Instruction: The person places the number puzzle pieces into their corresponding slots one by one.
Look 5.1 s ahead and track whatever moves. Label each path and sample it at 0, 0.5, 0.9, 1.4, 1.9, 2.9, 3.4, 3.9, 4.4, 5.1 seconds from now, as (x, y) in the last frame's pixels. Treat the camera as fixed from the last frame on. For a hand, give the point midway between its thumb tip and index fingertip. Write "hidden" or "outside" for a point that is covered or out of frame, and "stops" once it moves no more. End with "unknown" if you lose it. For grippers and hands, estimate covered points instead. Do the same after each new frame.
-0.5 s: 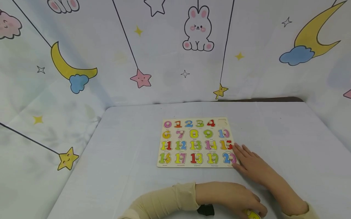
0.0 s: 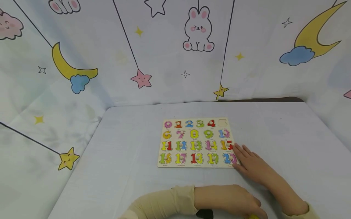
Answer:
yellow number 5 puzzle piece: (253, 217) (249, 204) (245, 195) (241, 183) (222, 119) (222, 121) stops
left hand: outside outside outside (245, 188) (226, 120) (225, 120) (226, 123) (228, 128) (227, 129) (231, 130)

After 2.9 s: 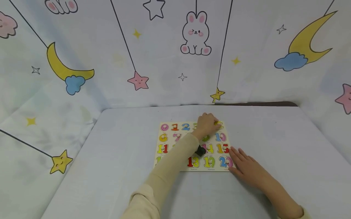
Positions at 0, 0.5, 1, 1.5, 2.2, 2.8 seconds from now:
left hand: (221, 123) (222, 126) (224, 131) (224, 132) (227, 133) (229, 135)

